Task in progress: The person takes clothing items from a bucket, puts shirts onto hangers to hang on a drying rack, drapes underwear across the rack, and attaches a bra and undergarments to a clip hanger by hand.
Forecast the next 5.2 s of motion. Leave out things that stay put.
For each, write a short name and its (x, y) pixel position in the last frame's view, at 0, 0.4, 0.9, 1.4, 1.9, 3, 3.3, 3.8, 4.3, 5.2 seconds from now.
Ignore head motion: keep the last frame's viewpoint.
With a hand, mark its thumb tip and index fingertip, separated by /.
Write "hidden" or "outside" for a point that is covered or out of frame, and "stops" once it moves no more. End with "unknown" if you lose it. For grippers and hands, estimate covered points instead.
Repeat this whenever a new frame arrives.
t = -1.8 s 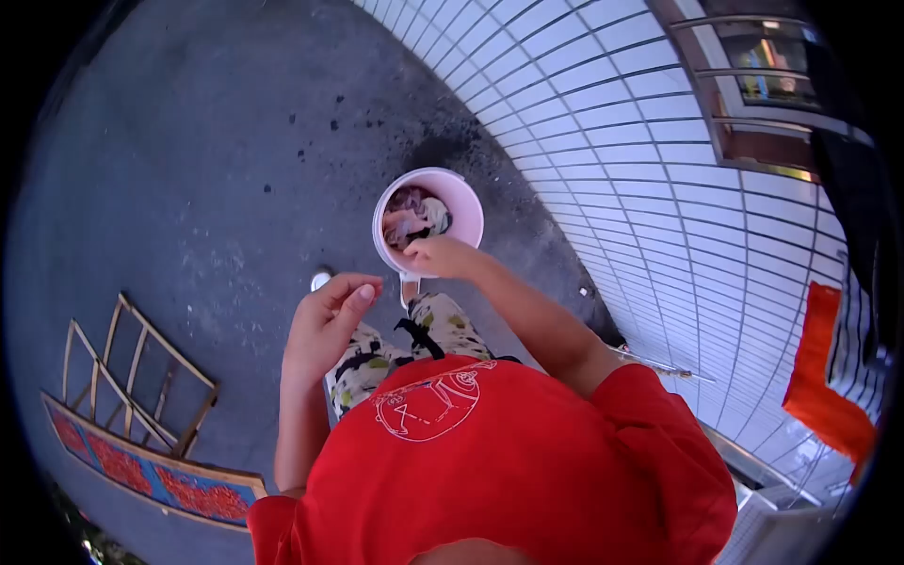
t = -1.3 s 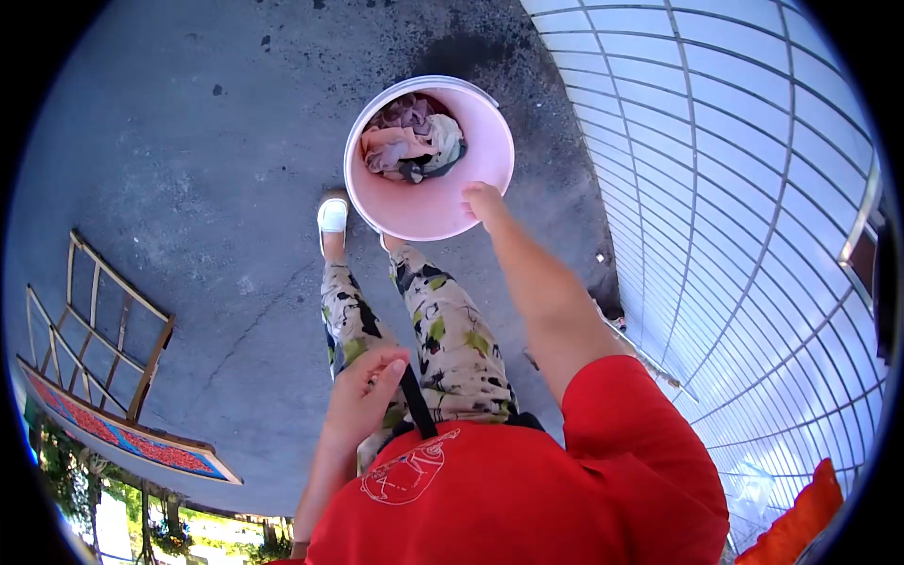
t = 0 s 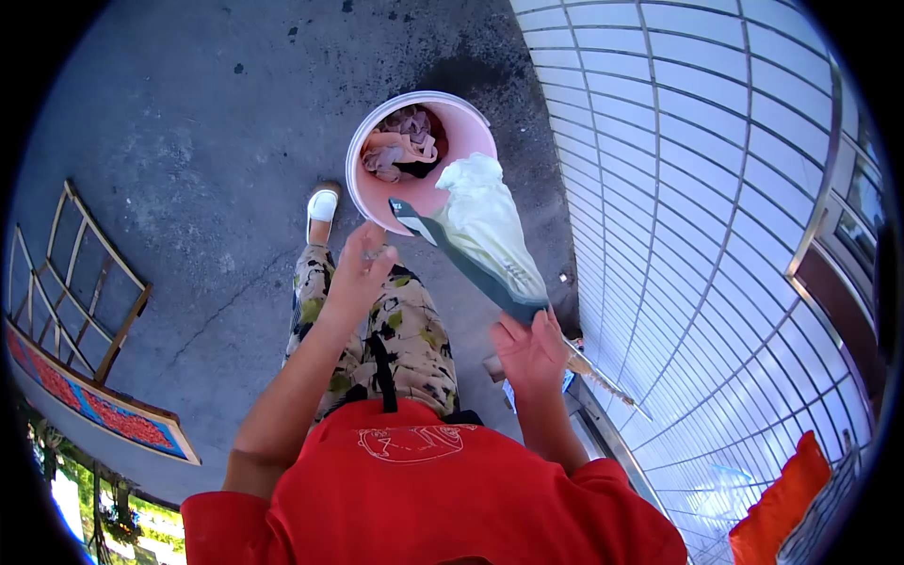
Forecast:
white boxer briefs with gray waistband: (483, 237) (566, 325) (591, 529) (625, 540) (649, 534) (609, 478) outside (603, 502) (591, 480) (546, 551)
left hand: (392, 252)/(377, 226) (406, 252)/(406, 232) outside outside (606, 533)/(627, 513) unknown
right hand: (539, 315)/(534, 295) (655, 413)/(655, 411) (669, 502)/(665, 488) (719, 522)/(707, 508) (726, 564)/(717, 560) (596, 427)/(600, 404) (686, 545)/(704, 540) (636, 503)/(656, 498) (612, 487)/(612, 466) (582, 533)/(580, 536)

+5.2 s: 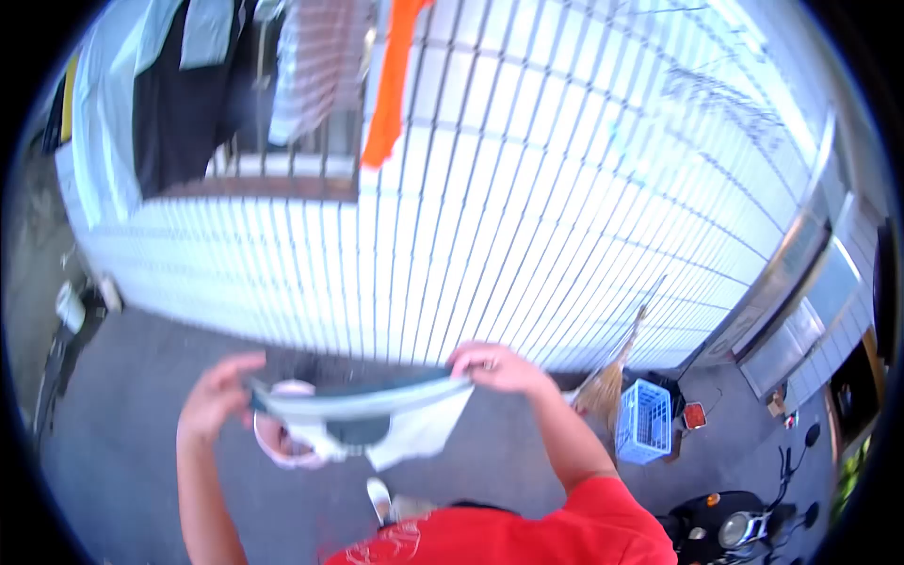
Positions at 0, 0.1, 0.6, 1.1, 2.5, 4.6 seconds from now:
white boxer briefs with gray waistband: (364, 421) (380, 446) (525, 419) (674, 288) (576, 37) (612, 41)
left hand: (243, 400)/(259, 364) (245, 429)/(271, 397) (360, 403)/(389, 399) (572, 271)/(571, 276) outside (634, 29)/(649, 8)
right hand: (473, 376)/(457, 377) (501, 391)/(482, 392) (626, 351)/(623, 355) (748, 236)/(742, 240) (669, 6)/outside (648, 114)/(644, 99)

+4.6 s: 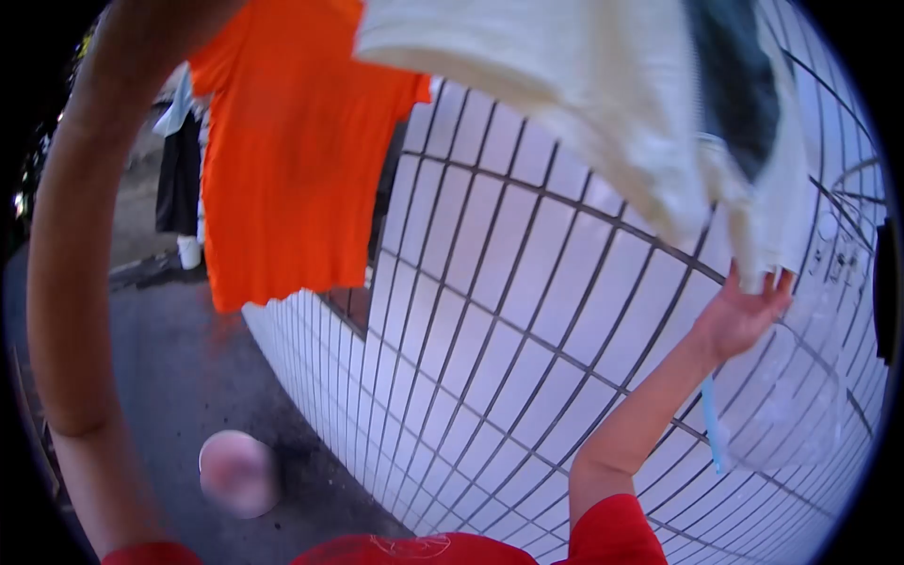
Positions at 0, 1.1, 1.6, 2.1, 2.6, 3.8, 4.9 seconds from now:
dark red shirt: hidden (267, 481) (267, 481) (256, 481) (230, 430) (209, 375) (208, 412)
right hand: (762, 341)/(763, 301) (238, 466)/(240, 467) (267, 488)/(268, 481) (253, 485)/(261, 484) (238, 418)/(237, 424) (241, 412)/(250, 399) (237, 356)/(238, 353)

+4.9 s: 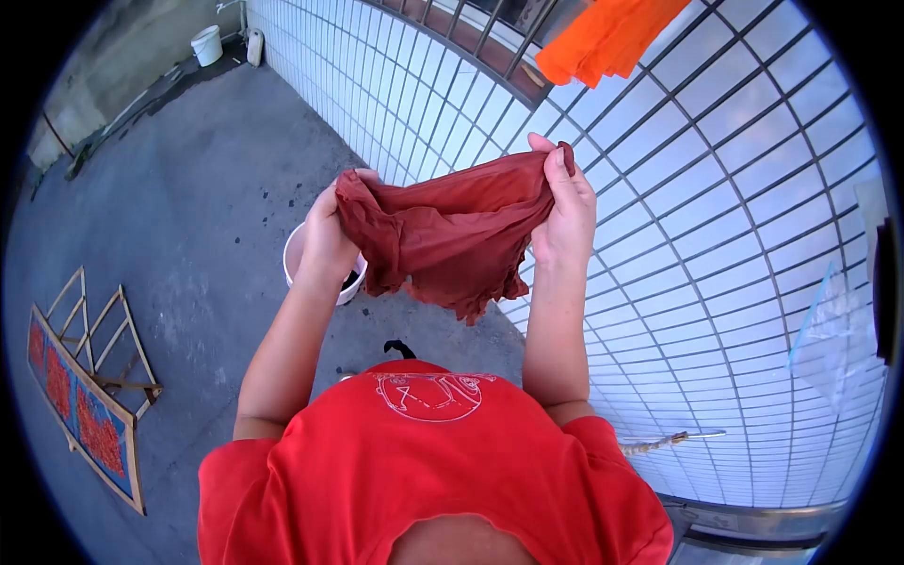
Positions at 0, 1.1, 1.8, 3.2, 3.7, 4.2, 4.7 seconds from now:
dark red shirt: (449, 233) (416, 270) (447, 271) (337, 273) (332, 257) (391, 236) (432, 246)
metal wire hanger: hidden hidden hidden hidden hidden (646, 278) (525, 318)
left hand: (345, 185)/(371, 173) (380, 211)/(383, 198) (375, 200)/(376, 195) (353, 155)/(371, 127) (338, 138)/(357, 111) (441, 110)/(460, 97) (493, 136)/(494, 121)
right hand: (560, 155)/(538, 144) (510, 278)/(509, 269) (515, 232)/(515, 241) unknown

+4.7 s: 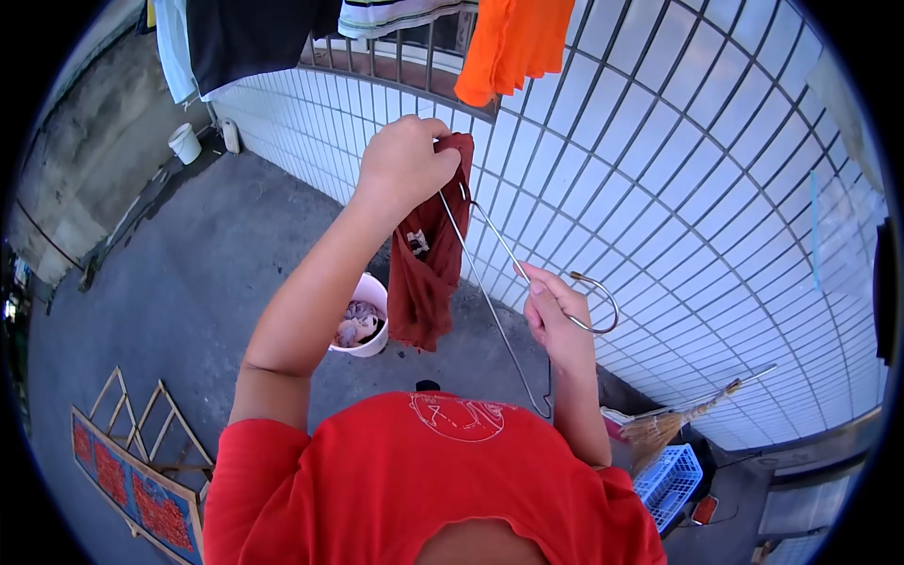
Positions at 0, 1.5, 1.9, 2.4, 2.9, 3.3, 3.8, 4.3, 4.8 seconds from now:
dark red shirt: (428, 254) (379, 229) (386, 228) (398, 246) (477, 228) (500, 223) (662, 242) (655, 218) (717, 121)
metal wire hanger: (520, 290) (436, 112) (461, 120) (420, 81) (645, 76) (669, 121) (771, 99) (774, 53) hidden
left hand: (444, 152)/(444, 141) (295, 66)/(256, 68) (309, 98)/(267, 101) (257, 98)/(244, 105) (268, 177)/(273, 160) (316, 153)/(312, 172) (614, 230)/(600, 125) (718, 99)/(672, 55) unknown
right hand: (533, 285)/(514, 270) (573, 259)/(580, 260) (514, 196)/(527, 185) (566, 136)/(570, 128) (735, 169)/(731, 154) (756, 213)/(759, 201) (820, 243)/(819, 236) (792, 196)/(776, 186) unknown

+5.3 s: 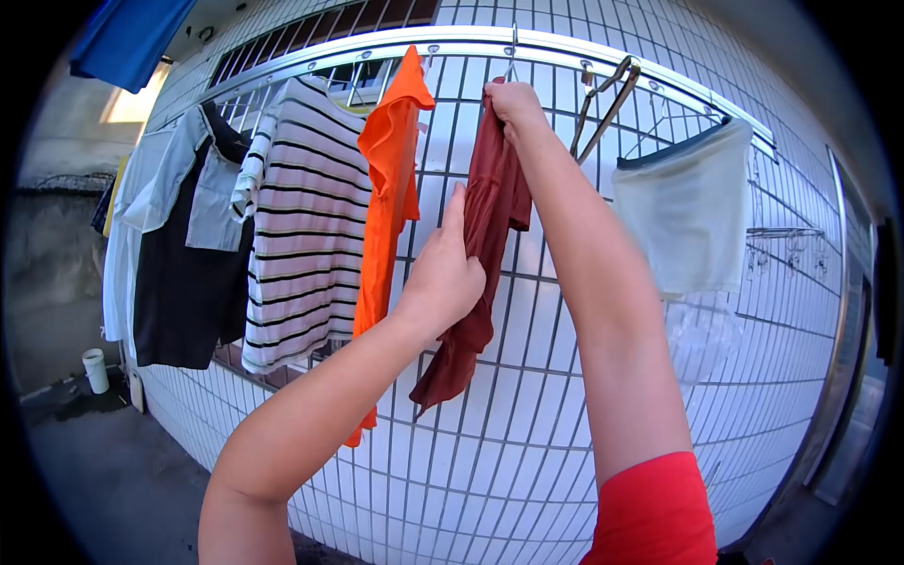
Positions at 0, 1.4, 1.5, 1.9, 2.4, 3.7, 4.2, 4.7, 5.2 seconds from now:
dark red shirt: (477, 240) (559, 372) stops
left hand: (469, 262)/(450, 191) outside outside outside outside (216, 560)/(229, 564) (193, 537)/(208, 549) outside outside
right hand: (482, 86)/(484, 97) outside/(315, 560) outside outside outside outside (273, 532)/(273, 523) outside outside

